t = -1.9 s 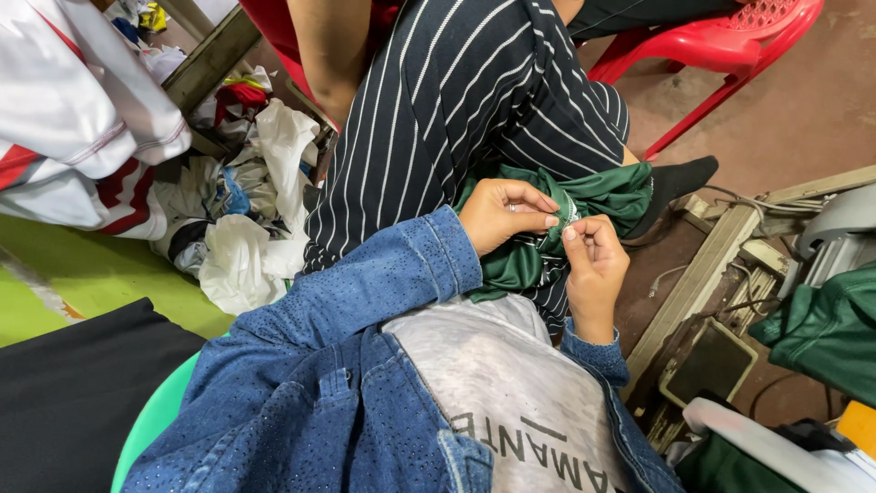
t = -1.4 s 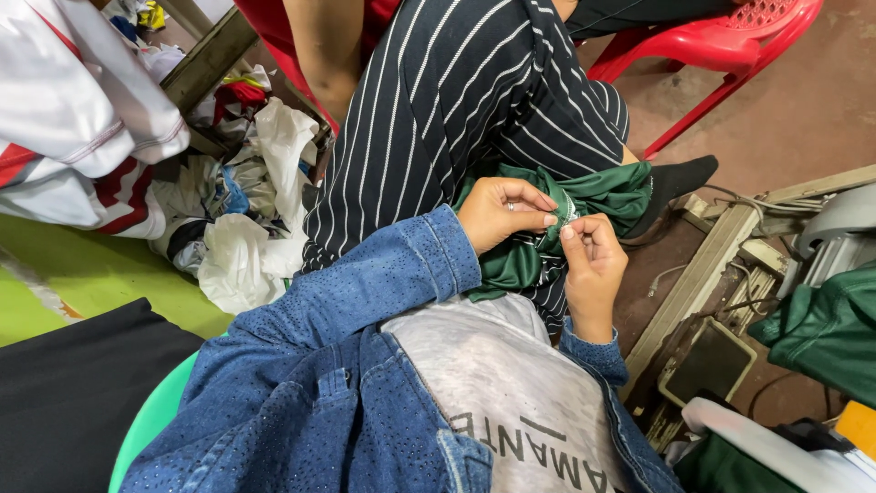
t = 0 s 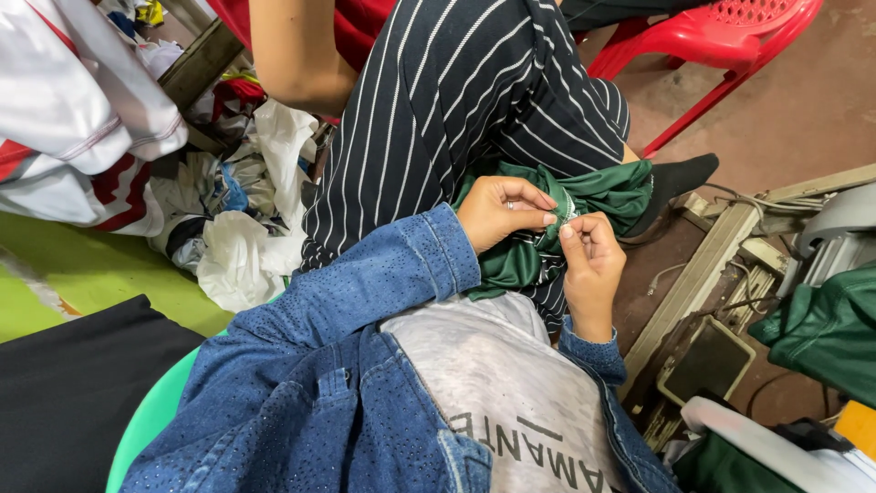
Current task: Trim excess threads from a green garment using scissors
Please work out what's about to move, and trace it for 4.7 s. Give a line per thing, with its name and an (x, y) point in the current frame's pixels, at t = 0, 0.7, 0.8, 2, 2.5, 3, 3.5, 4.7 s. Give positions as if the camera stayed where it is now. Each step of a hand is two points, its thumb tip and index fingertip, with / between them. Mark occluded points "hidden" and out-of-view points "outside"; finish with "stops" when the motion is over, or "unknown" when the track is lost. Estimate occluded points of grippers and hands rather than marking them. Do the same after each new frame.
left hand: (553, 220)/(550, 204) (553, 220)/(550, 203) (552, 220)/(550, 204) (550, 219)/(548, 203) (551, 219)/(548, 203) (549, 219)/(547, 203) (548, 220)/(546, 204) (541, 237)/(546, 232)

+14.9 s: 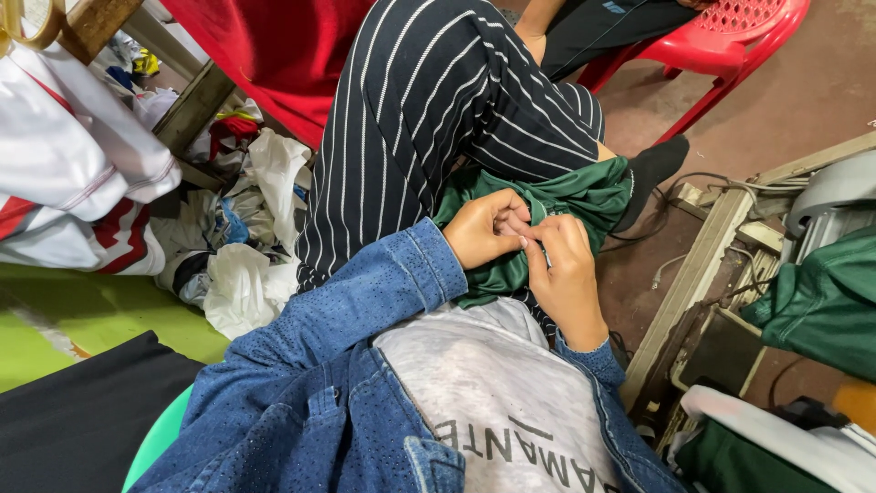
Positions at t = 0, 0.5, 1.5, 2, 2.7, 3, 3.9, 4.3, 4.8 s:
right hand: (526, 237)/(527, 238) (527, 235)/(526, 238) (527, 236)/(526, 238) (526, 237)/(527, 238) (525, 236)/(524, 237) (527, 235)/(525, 236) (532, 235)/(529, 244) (536, 228)/(533, 235) (548, 227)/(546, 236)

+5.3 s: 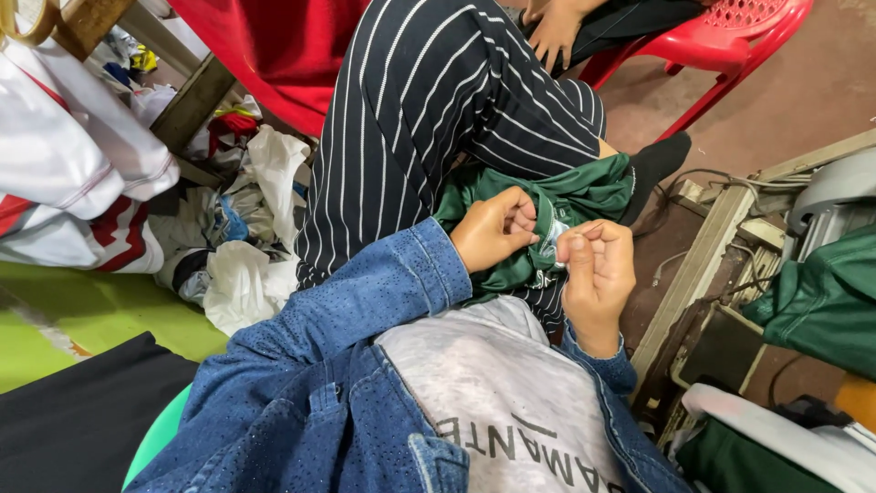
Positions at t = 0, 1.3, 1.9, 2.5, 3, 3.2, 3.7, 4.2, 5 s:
left hand: (534, 238)/(534, 217) (544, 235)/(536, 217) (534, 257)/(527, 257) (515, 245)/(516, 245) (523, 234)/(524, 238) (522, 235)/(524, 239) (522, 234)/(524, 238) stops
right hand: (581, 232)/(581, 236) (593, 239)/(595, 243) (532, 255)/(528, 254) (513, 231)/(508, 233) (520, 230)/(516, 230) (519, 231)/(516, 229) (518, 231)/(515, 228) (518, 231)/(517, 230) (521, 225)/(519, 220)

